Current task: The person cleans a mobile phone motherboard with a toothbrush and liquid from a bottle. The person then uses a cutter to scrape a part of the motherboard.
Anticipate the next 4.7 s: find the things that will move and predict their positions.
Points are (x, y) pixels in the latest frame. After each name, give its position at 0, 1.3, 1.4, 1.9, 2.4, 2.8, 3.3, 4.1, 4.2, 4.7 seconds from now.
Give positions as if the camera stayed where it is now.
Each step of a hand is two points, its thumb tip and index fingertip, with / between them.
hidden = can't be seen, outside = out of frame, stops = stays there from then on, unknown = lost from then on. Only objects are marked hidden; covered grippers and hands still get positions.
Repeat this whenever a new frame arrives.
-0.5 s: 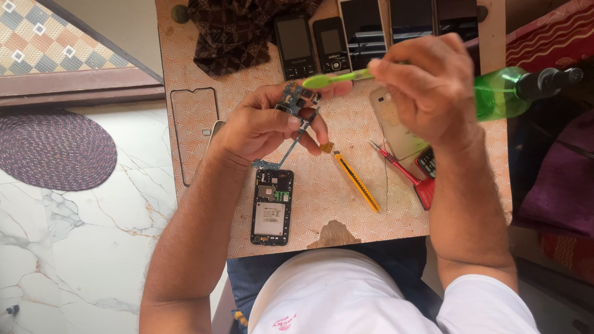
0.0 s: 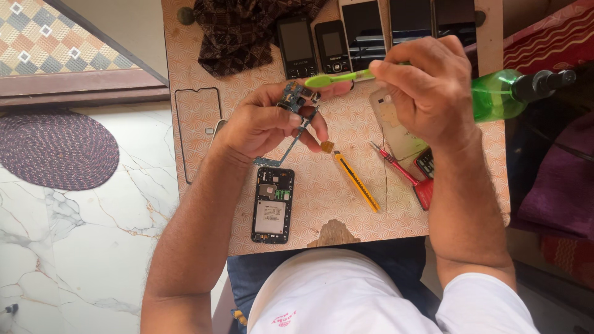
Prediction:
left hand: (297, 124)/(332, 84) (295, 121)/(330, 82) (297, 119)/(330, 84) (298, 120)/(332, 80) (297, 116)/(332, 82) (294, 112)/(328, 75) (243, 61)/(331, 71) (254, 69)/(337, 79) stops
right hand: (372, 74)/(366, 75) (367, 78)/(363, 76) (365, 78)/(362, 77) (369, 76)/(366, 76) (369, 80)/(366, 79) (374, 79)/(375, 78) (364, 81)/(361, 82) stops

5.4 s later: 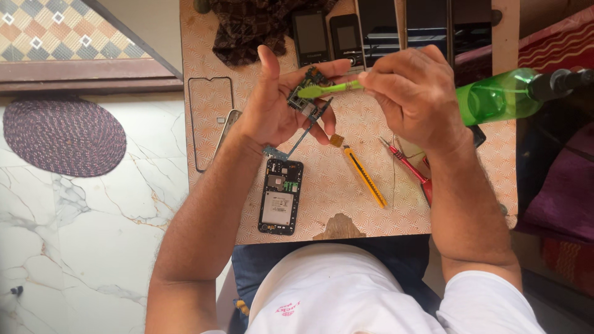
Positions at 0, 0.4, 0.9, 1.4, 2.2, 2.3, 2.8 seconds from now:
left hand: (258, 47)/(347, 64) (255, 44)/(347, 62) (254, 47)/(344, 63) (244, 45)/(342, 59) (262, 44)/(352, 71) (260, 44)/(353, 70) (254, 45)/(342, 57)
right hand: (355, 87)/(357, 85) (354, 86)/(355, 87) (346, 91)/(347, 87) (351, 93)/(351, 91) (346, 84)/(345, 89) (349, 84)/(349, 88) (348, 76)/(348, 78)

